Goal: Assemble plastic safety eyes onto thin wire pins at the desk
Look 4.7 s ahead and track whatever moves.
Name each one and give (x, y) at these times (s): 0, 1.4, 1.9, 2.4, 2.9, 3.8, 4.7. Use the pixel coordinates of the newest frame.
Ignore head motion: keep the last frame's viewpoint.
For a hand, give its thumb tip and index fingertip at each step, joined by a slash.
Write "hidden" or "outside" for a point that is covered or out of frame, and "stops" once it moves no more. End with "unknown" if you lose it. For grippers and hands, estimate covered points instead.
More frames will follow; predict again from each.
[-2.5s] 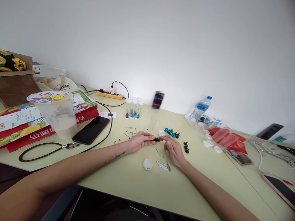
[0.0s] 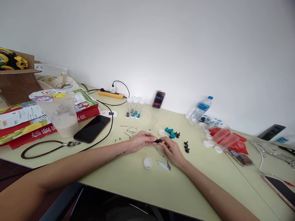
left hand: (156, 139)/(157, 138) (160, 145)/(159, 142) (160, 146)/(158, 143) (160, 145)/(157, 143) (158, 142)/(157, 141) stops
right hand: (161, 143)/(159, 142) (161, 144)/(160, 149) (162, 144)/(161, 151) (163, 142)/(162, 148) (162, 142)/(160, 145) (161, 142)/(160, 140) (162, 142)/(160, 142)

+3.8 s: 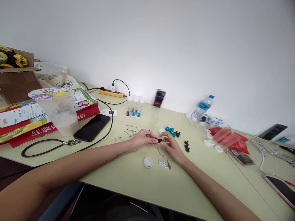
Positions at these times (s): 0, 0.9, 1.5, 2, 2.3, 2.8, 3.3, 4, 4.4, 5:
right hand: (162, 141)/(160, 139) (162, 141)/(161, 141) (163, 140)/(161, 139) (161, 142)/(160, 137) (162, 141)/(161, 138) (165, 139)/(160, 136) (168, 137)/(161, 135) (169, 137)/(160, 135) (162, 145)/(158, 140) (160, 147)/(159, 146)

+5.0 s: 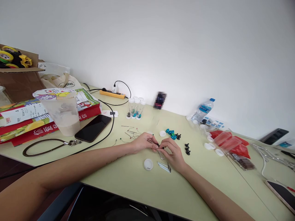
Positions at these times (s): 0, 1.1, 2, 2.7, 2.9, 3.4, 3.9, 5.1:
black safety eyes on wire pin: (159, 146) (160, 147) (159, 140) (159, 141) (159, 141) (159, 141) (158, 142) (157, 140)
left hand: (159, 148)/(159, 146) (160, 150)/(159, 147) (157, 144)/(159, 137) (158, 145)/(159, 139) (159, 144)/(160, 140) (157, 138)/(158, 139) (157, 139)/(158, 140) (156, 136)/(157, 138)
right hand: (160, 149)/(160, 148) (161, 149)/(161, 150) (162, 143)/(162, 141) (163, 144)/(162, 143) (163, 144)/(162, 143) (162, 144)/(161, 141) (163, 143)/(161, 147) (163, 142)/(161, 140)

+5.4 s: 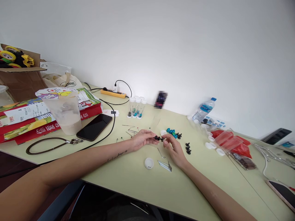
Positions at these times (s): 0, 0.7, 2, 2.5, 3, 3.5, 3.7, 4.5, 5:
left hand: (156, 135)/(158, 137) (156, 135)/(157, 137) (156, 134)/(158, 137) (157, 136)/(156, 139) (158, 136)/(155, 140) (159, 135)/(158, 144) (160, 137)/(161, 143) (158, 137)/(161, 139) (157, 136)/(160, 137)

